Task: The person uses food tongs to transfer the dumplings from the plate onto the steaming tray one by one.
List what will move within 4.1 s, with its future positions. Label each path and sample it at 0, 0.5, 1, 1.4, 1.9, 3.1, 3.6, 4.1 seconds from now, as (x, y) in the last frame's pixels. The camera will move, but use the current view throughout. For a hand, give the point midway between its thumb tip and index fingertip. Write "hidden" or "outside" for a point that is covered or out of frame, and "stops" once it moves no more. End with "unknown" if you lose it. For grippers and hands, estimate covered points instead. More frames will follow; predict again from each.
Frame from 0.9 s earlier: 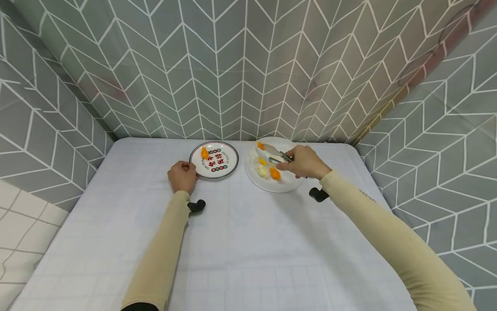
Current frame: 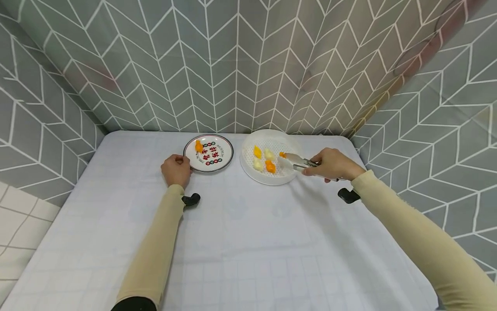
metal food tongs with white tips: (301, 162) (297, 167) (298, 167) (305, 161) (262, 153) (215, 158) stops
orange dumpling: (283, 155) (280, 161) (281, 162) (280, 167) stops
right hand: (306, 174) (303, 179) (304, 179) (307, 174) (268, 166) (213, 168) stops

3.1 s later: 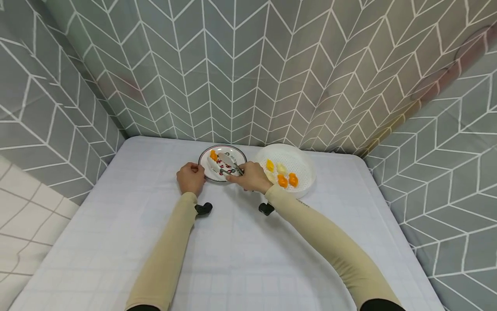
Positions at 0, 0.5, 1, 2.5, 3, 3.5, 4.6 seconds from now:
metal food tongs with white tips: (231, 168) (229, 167) (231, 167) (309, 164) (314, 169) (315, 172) (312, 173)
orange dumpling: (214, 155) (214, 155) (216, 156) (292, 152) (296, 159) (297, 164) (293, 164)
right hand: (229, 177) (227, 177) (229, 176) (308, 174) (316, 181) stops

